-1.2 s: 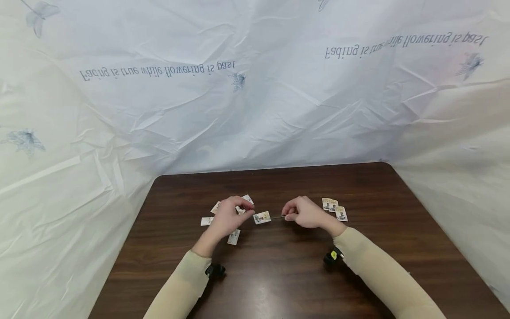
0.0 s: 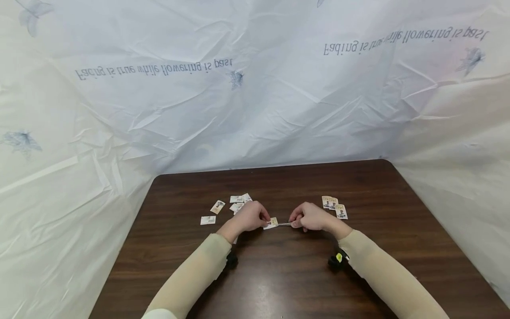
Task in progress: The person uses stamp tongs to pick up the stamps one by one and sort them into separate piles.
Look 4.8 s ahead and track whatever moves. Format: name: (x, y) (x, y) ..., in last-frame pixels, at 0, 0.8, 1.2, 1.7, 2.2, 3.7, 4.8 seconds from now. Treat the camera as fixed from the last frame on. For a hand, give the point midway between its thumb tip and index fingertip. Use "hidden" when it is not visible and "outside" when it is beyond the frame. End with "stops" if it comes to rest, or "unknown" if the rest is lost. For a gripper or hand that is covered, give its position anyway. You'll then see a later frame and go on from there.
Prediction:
metal stamp tongs: (286, 224) (287, 223) (294, 225) (290, 229) (289, 229) (290, 236) (291, 235)
orange and white stamp: (271, 223) (271, 221) (280, 235) (278, 240) (277, 239) (277, 236) (279, 235)
left hand: (271, 226) (270, 218) (274, 225) (281, 239) stops
right hand: (293, 226) (295, 225) (301, 225) (298, 228) (297, 228) (296, 238) (299, 238)

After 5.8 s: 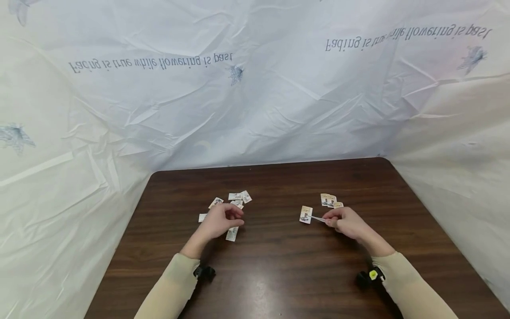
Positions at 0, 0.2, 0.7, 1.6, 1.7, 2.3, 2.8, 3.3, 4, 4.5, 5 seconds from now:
metal stamp tongs: (320, 219) (323, 218) (332, 217) (341, 215) (340, 215) (340, 216) (340, 216) (341, 219) (343, 217) (327, 210) (297, 209)
orange and white stamp: (306, 214) (310, 213) (318, 211) (326, 209) stops
left hand: (243, 221) (230, 215) (213, 208) stops
right hand: (327, 223) (332, 223) (340, 220) (349, 219) (348, 220) (348, 220) (349, 220) (349, 221) (351, 220) (335, 215) (305, 212)

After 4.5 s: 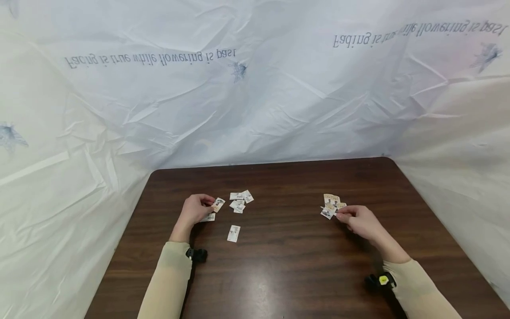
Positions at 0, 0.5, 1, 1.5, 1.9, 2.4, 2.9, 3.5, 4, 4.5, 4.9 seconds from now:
metal stamp tongs: (331, 211) (300, 210) (269, 209) (241, 207) (234, 205) (231, 201) (230, 201) (229, 201) stops
right hand: (339, 216) (308, 213) (276, 211) (249, 210) (238, 208) (236, 203) (235, 203) stops

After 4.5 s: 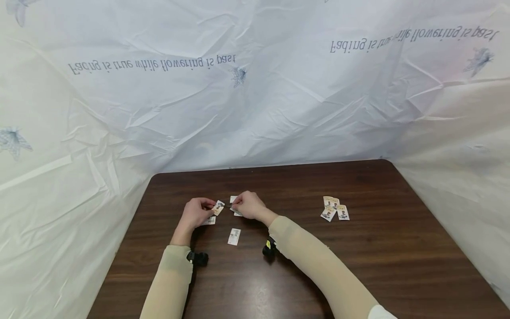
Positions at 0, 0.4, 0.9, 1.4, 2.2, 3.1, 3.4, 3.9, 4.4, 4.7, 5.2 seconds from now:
metal stamp tongs: (227, 206) (227, 206) (229, 204) (261, 213) (288, 224) (289, 221) (288, 220) (289, 220) (290, 217) (289, 219) (288, 221)
orange and white stamp: (218, 207) (218, 207) (220, 208) (250, 214) (277, 221) (277, 223) (276, 223) (276, 223) (281, 212) (280, 215) (280, 217)
left hand: (214, 209) (214, 210) (213, 203) (248, 203) (276, 226) (274, 226) (273, 226) (273, 224) (277, 214) (278, 217) (278, 219)
right hand: (232, 208) (232, 209) (234, 208) (267, 218) (295, 229) (295, 224) (295, 221) (295, 222) (296, 224) stops

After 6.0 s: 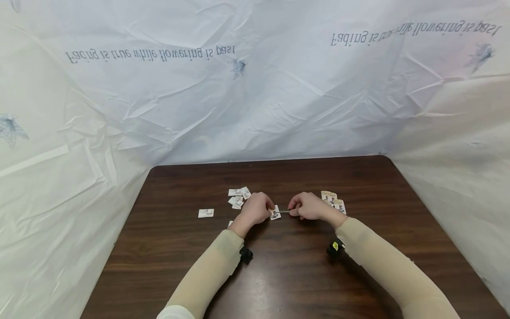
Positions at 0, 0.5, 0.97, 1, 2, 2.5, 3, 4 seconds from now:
metal stamp tongs: (285, 212) (286, 210) (285, 211) (285, 211) (285, 211) (286, 211) (291, 210) (304, 208)
orange and white stamp: (275, 212) (275, 212) (275, 212) (275, 212) (275, 212) (276, 211) (280, 209) (292, 204)
left hand: (274, 213) (274, 212) (273, 212) (273, 212) (273, 212) (275, 210) (268, 207) (233, 203)
right hand: (292, 213) (292, 213) (292, 213) (292, 213) (292, 214) (293, 213) (299, 213) (312, 212)

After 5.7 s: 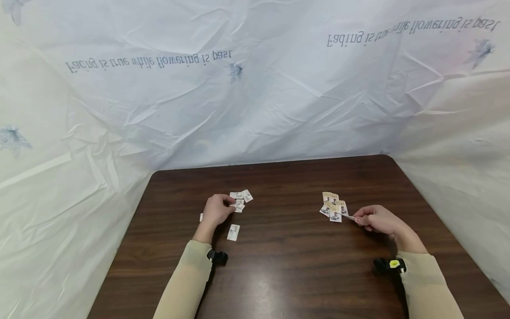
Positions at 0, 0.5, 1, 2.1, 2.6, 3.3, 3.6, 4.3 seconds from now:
metal stamp tongs: (350, 217) (351, 218) (351, 218) (354, 220) (352, 217) (298, 213) (267, 209) (249, 202)
right hand: (359, 224) (361, 224) (361, 224) (366, 224) (361, 222) (306, 215) (274, 211) (253, 205)

